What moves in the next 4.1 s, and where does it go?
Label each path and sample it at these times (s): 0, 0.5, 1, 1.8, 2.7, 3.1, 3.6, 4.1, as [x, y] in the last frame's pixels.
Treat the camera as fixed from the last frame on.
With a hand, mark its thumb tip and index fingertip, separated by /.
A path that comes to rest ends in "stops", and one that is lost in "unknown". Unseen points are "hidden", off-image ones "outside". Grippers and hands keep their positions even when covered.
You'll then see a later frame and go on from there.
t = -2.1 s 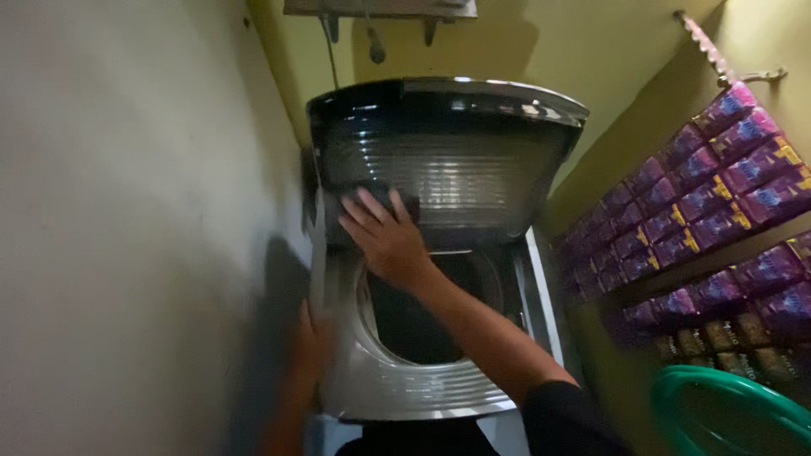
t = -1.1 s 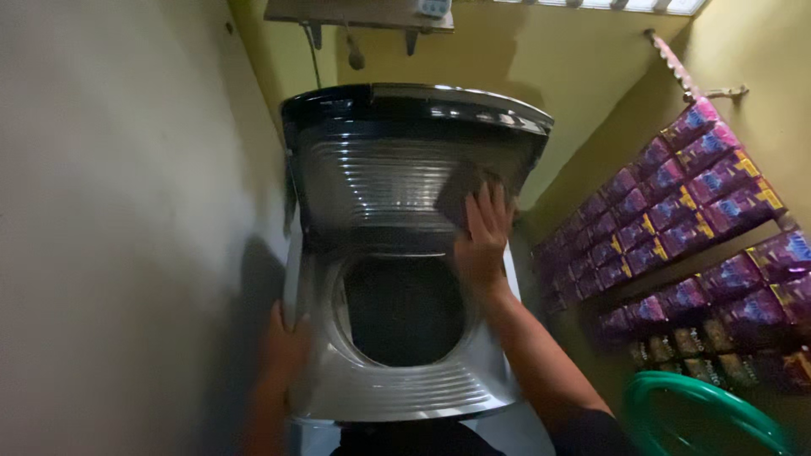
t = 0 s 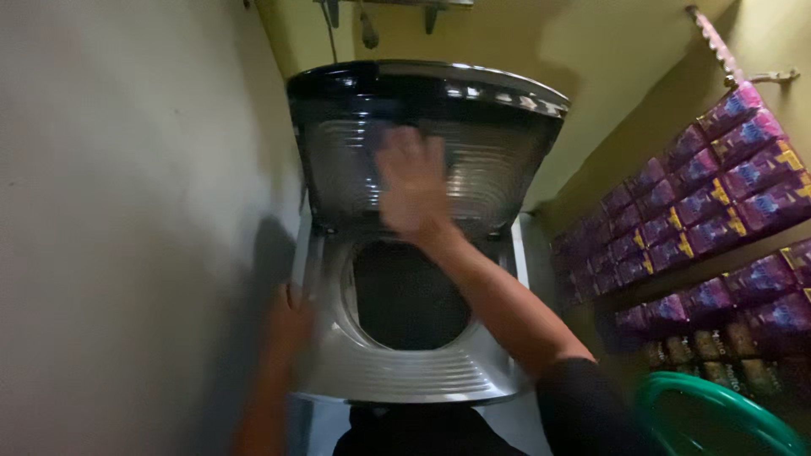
dark gray cleaning cloth: [405, 146] [517, 156] [380, 166] [442, 193] [483, 235] [332, 215] [501, 234] [376, 81]
right hand: [392, 179]/[385, 154] [485, 161]/[510, 138] [380, 193]/[366, 174] [434, 223]/[433, 204] [466, 263]/[450, 246] [349, 262]/[327, 235] [492, 250]/[483, 237] [377, 99]/[362, 83]

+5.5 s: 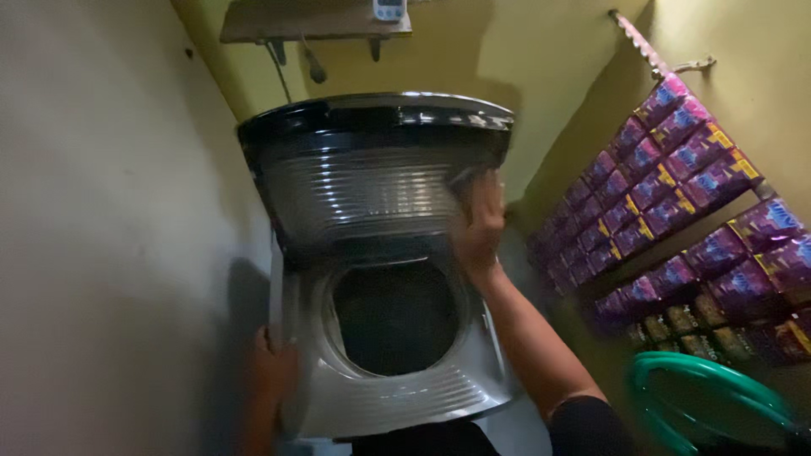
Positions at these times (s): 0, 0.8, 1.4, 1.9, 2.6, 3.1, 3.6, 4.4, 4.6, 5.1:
dark gray cleaning cloth: [471, 185] [309, 257] [465, 361] [370, 391] [368, 380] [436, 267] [320, 300] [360, 353] [441, 344] [392, 361]
left hand: [294, 340]/[263, 330] [300, 341]/[272, 329] [300, 338]/[273, 325] [280, 330]/[274, 321] [275, 336]/[271, 327] [280, 336]/[271, 324] stops
right hand: [462, 205]/[474, 178] [328, 288]/[305, 268] [463, 366]/[446, 348] [380, 413]/[355, 392] [385, 388]/[367, 379] [427, 270]/[429, 265] [315, 314]/[314, 313] [370, 360]/[367, 363] [435, 349]/[440, 348] [395, 361]/[402, 370]

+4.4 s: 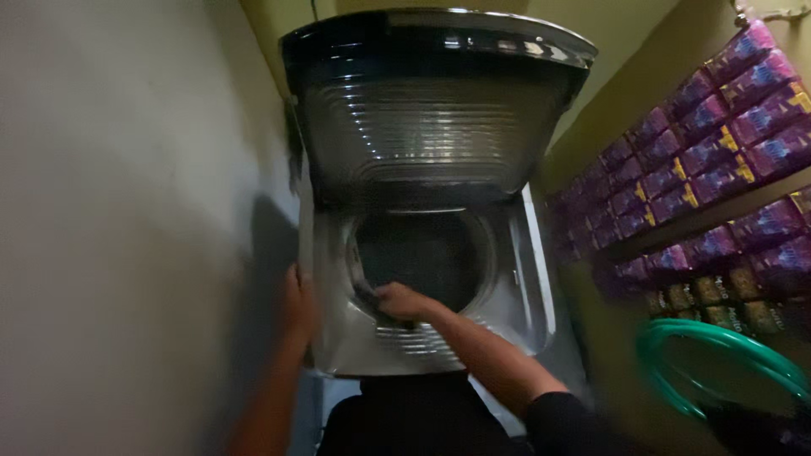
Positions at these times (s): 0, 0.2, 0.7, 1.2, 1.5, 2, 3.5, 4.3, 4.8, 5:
dark gray cleaning cloth: [376, 301] [456, 299] [408, 312] [470, 280] [377, 289] [467, 266] hidden [434, 311] [394, 311] [370, 317]
right hand: [387, 309]/[382, 311] [449, 303]/[453, 303] [411, 312]/[417, 321] [458, 310]/[468, 304] [381, 304]/[379, 306] [464, 277]/[462, 280] [446, 219]/[433, 217] [442, 313]/[437, 310] [407, 311]/[405, 315] [391, 324]/[374, 316]

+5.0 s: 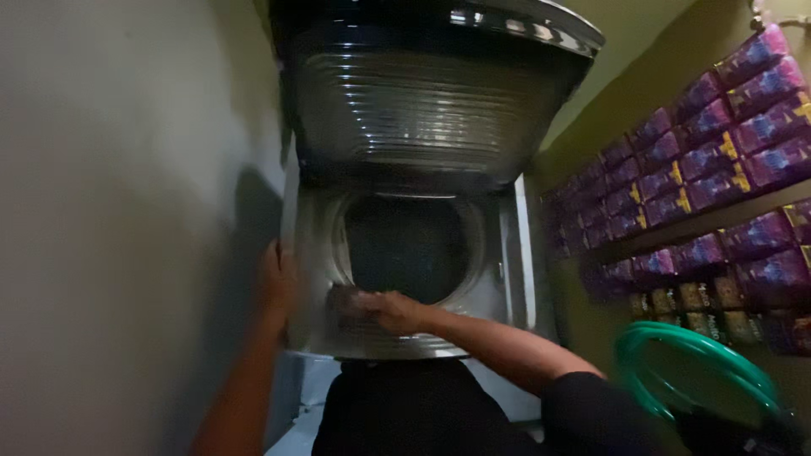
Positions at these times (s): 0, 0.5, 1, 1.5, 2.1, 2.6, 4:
dark gray cleaning cloth: [350, 303] [394, 322] [400, 313] [329, 261] [284, 197] [311, 332] [453, 277]
left hand: [285, 254]/[276, 241] [285, 251]/[277, 241] [284, 253]/[278, 242] [283, 255]/[279, 245] [255, 334]/[276, 335] [272, 268]/[282, 263] [294, 246]/[269, 224]
right hand: [371, 311]/[355, 301] [402, 358]/[380, 329] [411, 330]/[399, 317] [331, 269]/[327, 257] [280, 236]/[274, 208] [335, 359]/[310, 346] [455, 287]/[464, 282]

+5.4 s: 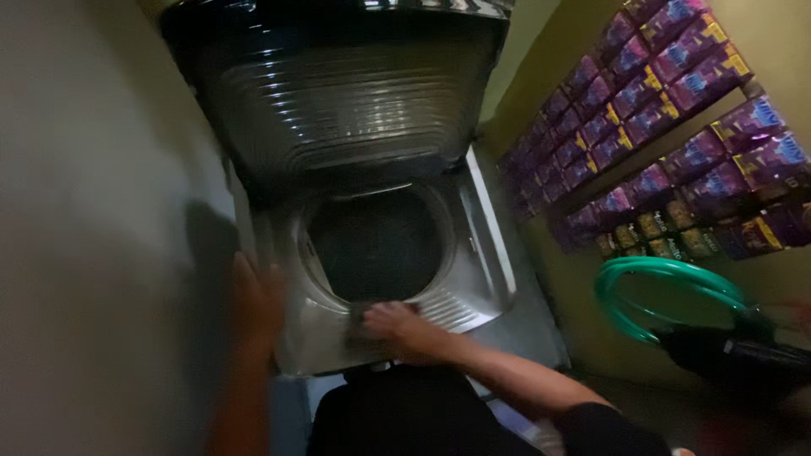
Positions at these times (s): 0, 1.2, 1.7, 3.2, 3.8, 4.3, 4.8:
dark gray cleaning cloth: [374, 324] [373, 293] hidden [308, 230] [452, 252] [420, 99] [430, 78]
right hand: [384, 348]/[366, 328] [388, 291]/[388, 297] [364, 192]/[369, 191] [306, 231]/[305, 224] [446, 248]/[444, 226] [389, 117]/[375, 86] [415, 100]/[414, 70]

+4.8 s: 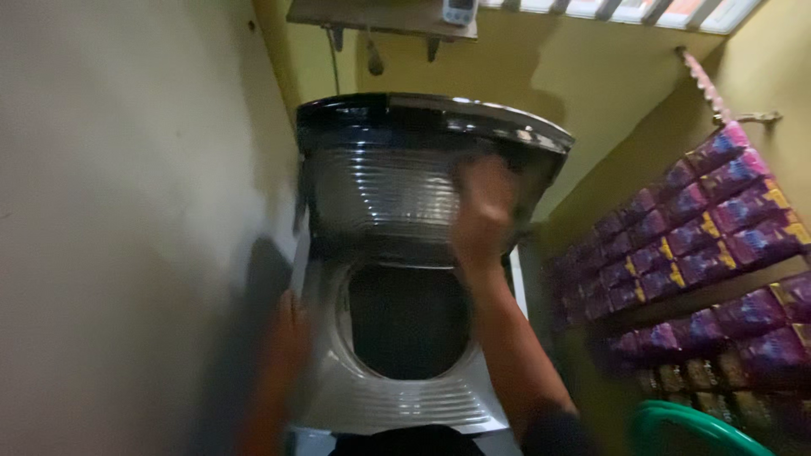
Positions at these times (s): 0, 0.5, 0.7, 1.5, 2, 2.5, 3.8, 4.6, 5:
dark gray cleaning cloth: [482, 177] [388, 172] [481, 180] [476, 235] [403, 107] [517, 205] [366, 190] [368, 183] [504, 193]
right hand: [466, 192]/[470, 169] [381, 189]/[365, 167] [458, 196]/[467, 179] [471, 253]/[467, 239] [399, 133]/[388, 114] [516, 227]/[516, 209] [351, 212]/[337, 192] [351, 207]/[342, 191] [479, 205]/[486, 186]

